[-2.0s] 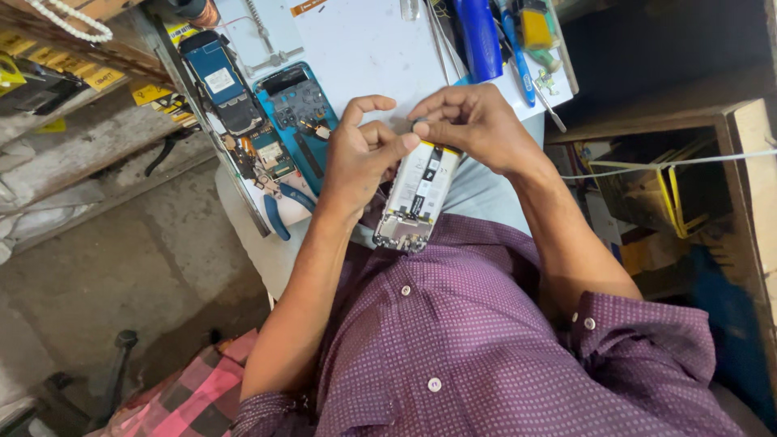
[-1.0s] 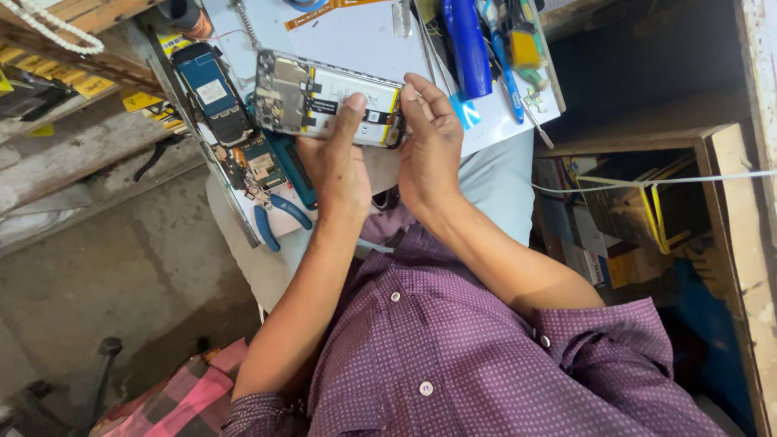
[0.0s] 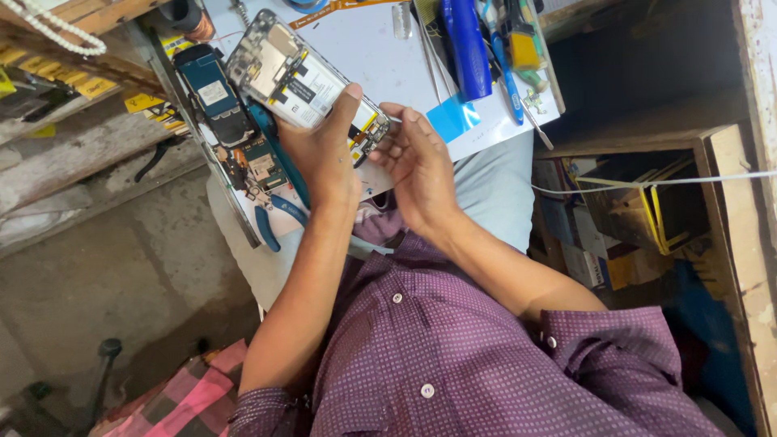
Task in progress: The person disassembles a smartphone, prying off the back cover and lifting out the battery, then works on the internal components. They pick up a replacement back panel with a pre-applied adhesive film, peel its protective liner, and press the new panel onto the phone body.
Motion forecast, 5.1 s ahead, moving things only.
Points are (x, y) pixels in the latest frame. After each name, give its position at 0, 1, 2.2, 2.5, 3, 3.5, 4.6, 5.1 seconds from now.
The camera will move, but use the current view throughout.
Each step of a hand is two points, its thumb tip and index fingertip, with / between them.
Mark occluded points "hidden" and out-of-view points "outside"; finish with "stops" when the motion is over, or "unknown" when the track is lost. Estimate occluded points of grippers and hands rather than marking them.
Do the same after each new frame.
opened smartphone body with white battery: (308, 87) (312, 91) (181, 148) (184, 147) (218, 113) (244, 86) (264, 76) (284, 74)
black oblong speaker module: hidden hidden (316, 131) (315, 131) (341, 103) (388, 78) (385, 86) (369, 112)
left hand: (355, 92)/(305, 68) (358, 99)/(320, 79) (225, 140)/(193, 131) (229, 140)/(195, 129) (266, 113)/(235, 98) (296, 87)/(265, 70) (314, 80)/(286, 63) (332, 80)/(309, 64)
right hand: (409, 112)/(385, 106) (370, 145)/(377, 113) (311, 140)/(319, 121) (314, 141)/(322, 129) (343, 103)/(329, 79) (397, 76)/(397, 50) (391, 93)/(387, 57) (377, 121)/(378, 110)

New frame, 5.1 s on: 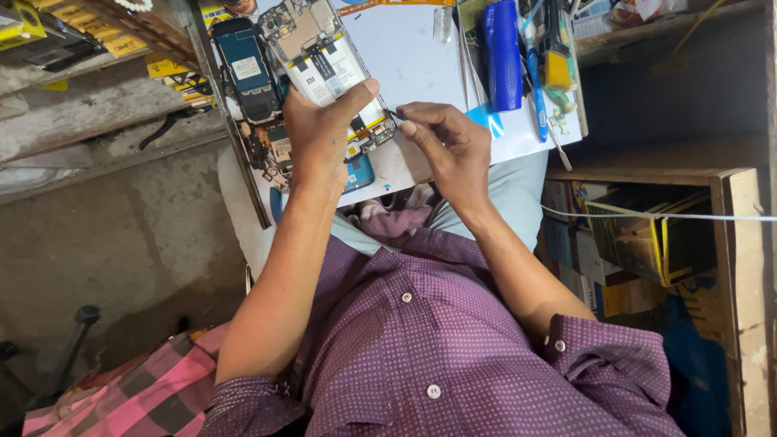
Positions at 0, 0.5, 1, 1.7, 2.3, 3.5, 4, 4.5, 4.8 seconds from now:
opened smartphone body with white battery: (328, 75) (285, 58) (311, 86) (346, 87) (350, 89) (370, 99) (373, 103) stops
black oblong speaker module: (402, 119) (427, 107) (417, 120) (412, 141) (440, 136) (403, 167) (390, 173) stops
left hand: (373, 86)/(352, 68) (331, 75)/(312, 49) (351, 105)/(336, 78) (385, 108)/(373, 84) (390, 109)/(378, 88) (404, 120)/(395, 93) (388, 96)/(391, 87) (377, 92)/(388, 86) (377, 92)/(385, 84)
right hand: (408, 128)/(410, 117) (434, 125)/(438, 111) (429, 135)/(430, 119) (414, 158)/(416, 122) (443, 134)/(443, 115) (406, 182)/(406, 154) (397, 188)/(392, 164) (396, 187)/(389, 163) (396, 188)/(385, 164)

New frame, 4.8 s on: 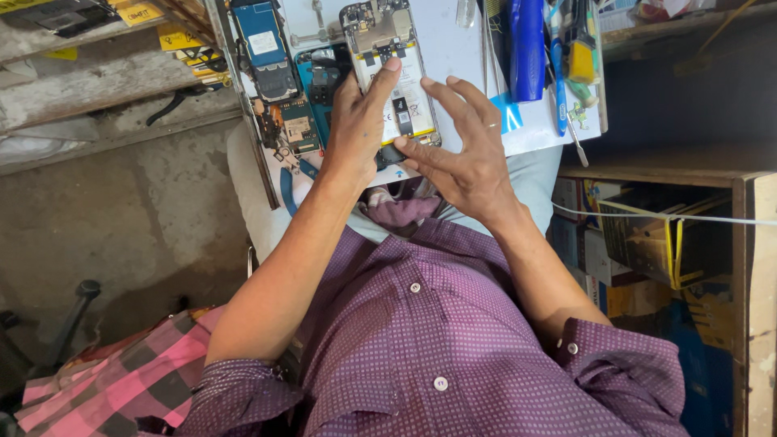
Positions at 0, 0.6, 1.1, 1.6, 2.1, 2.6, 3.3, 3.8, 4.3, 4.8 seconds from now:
opened smartphone body with white battery: (387, 79) (391, 82) (419, 56) (412, 59) (380, 53) (250, 90) (253, 108) (320, 65) (371, 39) (377, 40)
black oblong speaker module: (396, 154) (397, 156) (423, 133) (424, 132) (363, 144) (301, 157) (304, 169) (361, 133) (400, 112) (405, 112)
small black cover plate: hidden hidden hidden hidden hidden hidden (361, 97) (419, 94) (458, 89) (453, 96)
left hand: (391, 65)/(399, 60) (395, 69)/(402, 63) (418, 145)/(403, 48) (414, 140)/(388, 44) (404, 121)/(371, 50) (299, 158)/(259, 100) (300, 174)/(260, 119) (354, 131)/(322, 75) (397, 107)/(369, 43) (401, 108)/(371, 38)
right hand: (406, 169)/(396, 141) (421, 159)/(404, 147) (439, 139)/(424, 122) (435, 130)/(454, 77) (411, 123)/(425, 69) (385, 109)/(381, 98) (367, 106)/(369, 86) (425, 95)/(420, 79) (476, 85)/(461, 76) (459, 98)/(457, 87)

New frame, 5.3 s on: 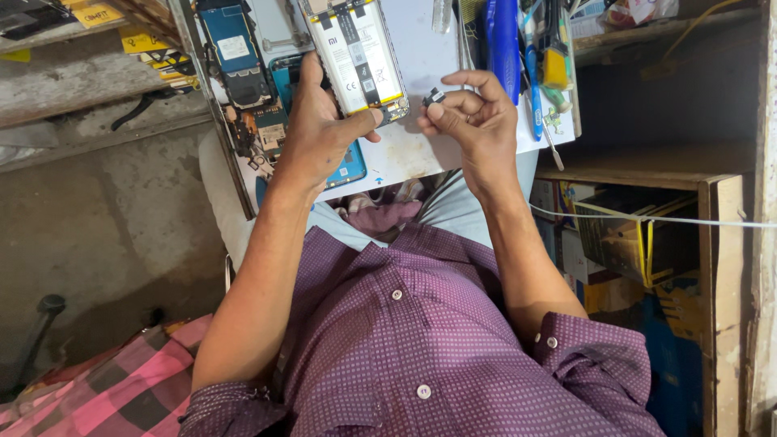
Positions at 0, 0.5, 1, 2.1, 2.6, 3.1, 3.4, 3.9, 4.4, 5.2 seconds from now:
opened smartphone body with white battery: (354, 46) (358, 47) (360, 51) (367, 57) (370, 63) (365, 60) (364, 61) (367, 65) (351, 70) (216, 85)
small black cover plate: (433, 98) (427, 111) (419, 113) (403, 124) (405, 130) (405, 125) (404, 123) (404, 128) (367, 132) (298, 138)
left hand: (378, 114)/(347, 44) (384, 116)/(355, 52) (383, 117)/(354, 52) (387, 121)/(362, 66) (391, 128)/(367, 65) (395, 123)/(360, 60) (396, 121)/(361, 67) (394, 124)/(364, 65) (387, 131)/(356, 82) (288, 137)/(239, 94)
right hand: (435, 109)/(443, 89) (436, 106)/(433, 96) (423, 123)/(420, 100) (409, 138)/(406, 111) (413, 140)/(409, 117) (414, 135)/(419, 99) (413, 130)/(419, 88) (409, 122)/(408, 99) (397, 127)/(395, 104) (468, 127)/(465, 128)

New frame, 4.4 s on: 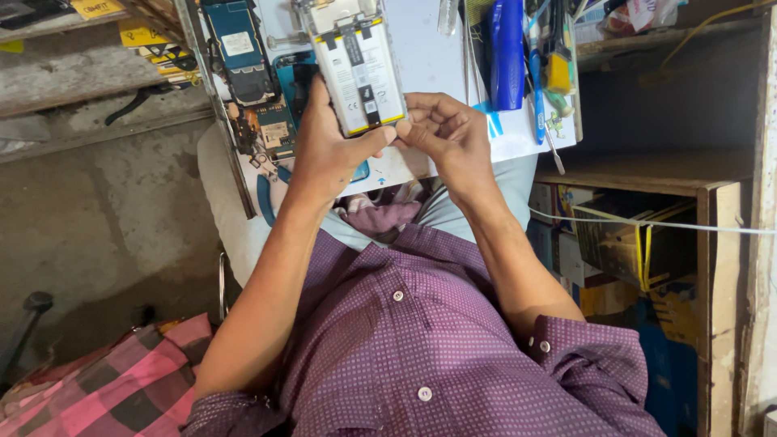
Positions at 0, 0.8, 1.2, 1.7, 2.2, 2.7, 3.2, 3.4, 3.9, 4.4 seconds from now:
opened smartphone body with white battery: (357, 63) (218, 72) (291, 92) (388, 86) (387, 77) (393, 76) stops
small black cover plate: (370, 128) (301, 132) (346, 157) (418, 140) (413, 132) (421, 123) stops
left hand: (390, 129)/(359, 78) (289, 132)/(240, 87) (334, 154)/(299, 104) (409, 133)/(377, 85) (402, 126)/(347, 47) (404, 114)/(357, 16) (414, 112)/(368, 7) (416, 112)/(373, 11) (419, 118)/(380, 16) (419, 118)/(371, 19)
right hand: (400, 125)/(397, 102) (470, 127)/(466, 128) (444, 141)/(440, 136) (432, 155)/(433, 137) (425, 166)/(427, 142) (427, 154)/(430, 131) (455, 126)/(446, 118) stops

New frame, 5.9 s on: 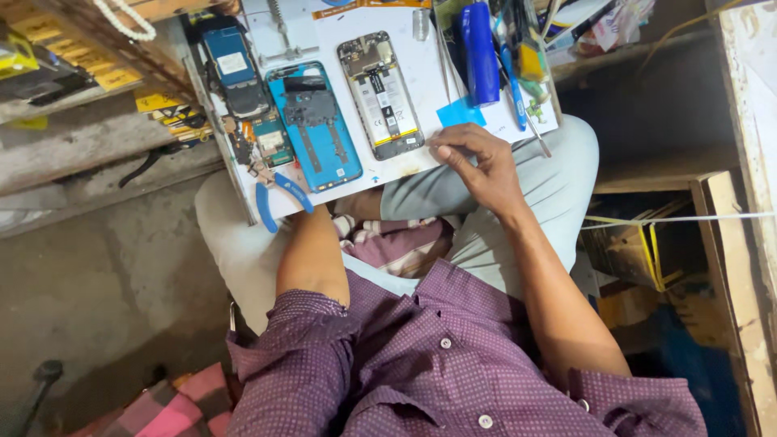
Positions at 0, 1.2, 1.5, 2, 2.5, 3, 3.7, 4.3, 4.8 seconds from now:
red precision screwdriver: hidden (386, 251) (399, 198) (498, 93) (481, 112) (484, 115) (484, 119) (478, 126) (480, 125)
left hand: (323, 114)/(309, 114) (384, 254)/(388, 258) (418, 195)/(404, 196) (408, 153)/(394, 110) (438, 144)/(433, 138) (405, 162)/(380, 115) (410, 160)/(386, 107) (407, 140)/(390, 80) (411, 149)/(391, 79)
right hand: (440, 150)/(436, 143) (439, 192)/(430, 176) (429, 200)/(418, 176) (493, 94)/(508, 77) (482, 113)/(506, 73) (480, 113)/(515, 74) (475, 119)/(516, 75) (469, 125)/(510, 77) (470, 124)/(510, 77)

